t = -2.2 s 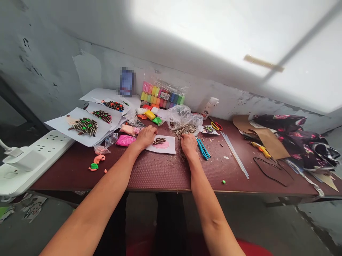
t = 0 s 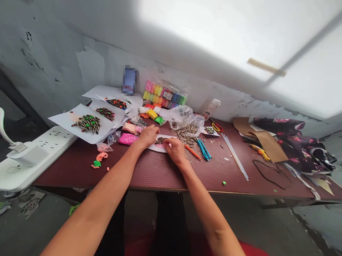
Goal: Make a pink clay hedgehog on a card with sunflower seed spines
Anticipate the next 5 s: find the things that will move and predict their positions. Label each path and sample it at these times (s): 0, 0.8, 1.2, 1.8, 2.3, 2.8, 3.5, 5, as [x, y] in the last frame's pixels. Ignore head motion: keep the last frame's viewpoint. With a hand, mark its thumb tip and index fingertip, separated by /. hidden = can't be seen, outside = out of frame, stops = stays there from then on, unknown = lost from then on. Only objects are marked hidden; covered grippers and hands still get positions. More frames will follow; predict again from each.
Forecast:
striped sunflower seed: hidden hidden hidden hidden hidden [168, 140] [163, 143] [161, 143]
right hand: [165, 143]/[162, 144] [183, 138]/[180, 139] [183, 138]/[179, 137] [180, 135]/[179, 136] [180, 135]/[179, 136] [172, 141]/[168, 140] [165, 144]/[163, 145] [163, 144]/[161, 144]

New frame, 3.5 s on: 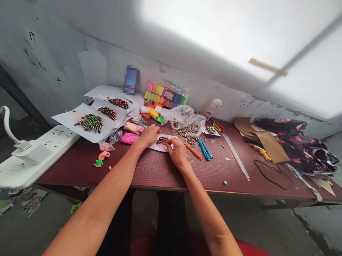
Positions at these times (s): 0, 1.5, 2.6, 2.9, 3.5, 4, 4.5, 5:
striped sunflower seed: hidden hidden hidden [177, 137] [164, 144] stops
right hand: [166, 143]/[164, 144] [164, 144]/[162, 144] [184, 141]/[183, 141] [178, 139]/[176, 137] [166, 145]/[163, 145] [165, 143]/[162, 144] stops

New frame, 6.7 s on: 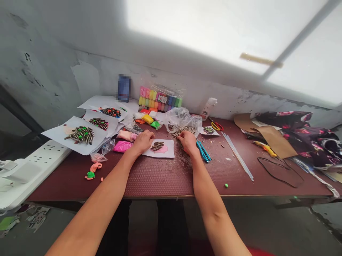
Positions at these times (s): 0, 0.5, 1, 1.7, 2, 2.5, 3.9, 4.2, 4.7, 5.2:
striped sunflower seed: [176, 137] [165, 143] [164, 143] [163, 144] [164, 143] hidden hidden hidden hidden hidden
right hand: [179, 137]/[179, 137] [168, 142]/[165, 142] [167, 144]/[164, 143] [167, 144]/[164, 144] [167, 144]/[164, 144] [178, 136]/[175, 136] [169, 145]/[166, 146] stops

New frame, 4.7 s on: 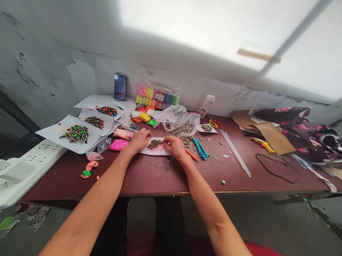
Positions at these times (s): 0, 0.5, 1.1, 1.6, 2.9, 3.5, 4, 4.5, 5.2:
right hand: [165, 143]/[161, 144] [164, 143]/[161, 144] [178, 135]/[176, 136] [176, 137]/[176, 138] [164, 143]/[163, 144] [162, 144]/[161, 145] [163, 144]/[161, 146] [162, 145]/[161, 146] [177, 136]/[175, 135]

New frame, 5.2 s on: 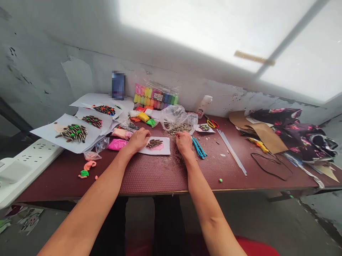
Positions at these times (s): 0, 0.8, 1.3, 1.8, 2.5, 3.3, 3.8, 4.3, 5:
right hand: [176, 136]/[174, 135] [175, 135]/[174, 135] [164, 145]/[162, 145] [162, 145]/[160, 146] [161, 145]/[160, 146] [182, 137]/[179, 137] [178, 139]/[177, 140] [174, 136]/[173, 138] [176, 142]/[173, 142]

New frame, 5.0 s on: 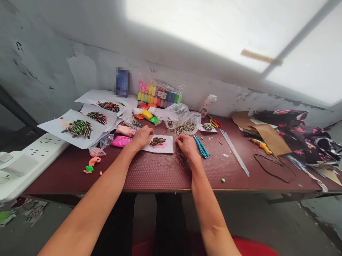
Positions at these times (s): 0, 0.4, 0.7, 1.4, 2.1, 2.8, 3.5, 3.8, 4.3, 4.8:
striped sunflower seed: [176, 139] [172, 136] [163, 143] [161, 145] [161, 145] hidden hidden hidden hidden hidden
striped sunflower seed: hidden hidden hidden hidden hidden hidden hidden [177, 136] [178, 142] [165, 144]
right hand: [179, 141]/[176, 141] [174, 137]/[169, 135] [165, 144]/[164, 145] [164, 145]/[162, 146] [163, 145]/[162, 147] [184, 137]/[181, 136] [181, 137]/[178, 136] [178, 137]/[175, 137] [180, 142]/[177, 142] [167, 144]/[165, 145]

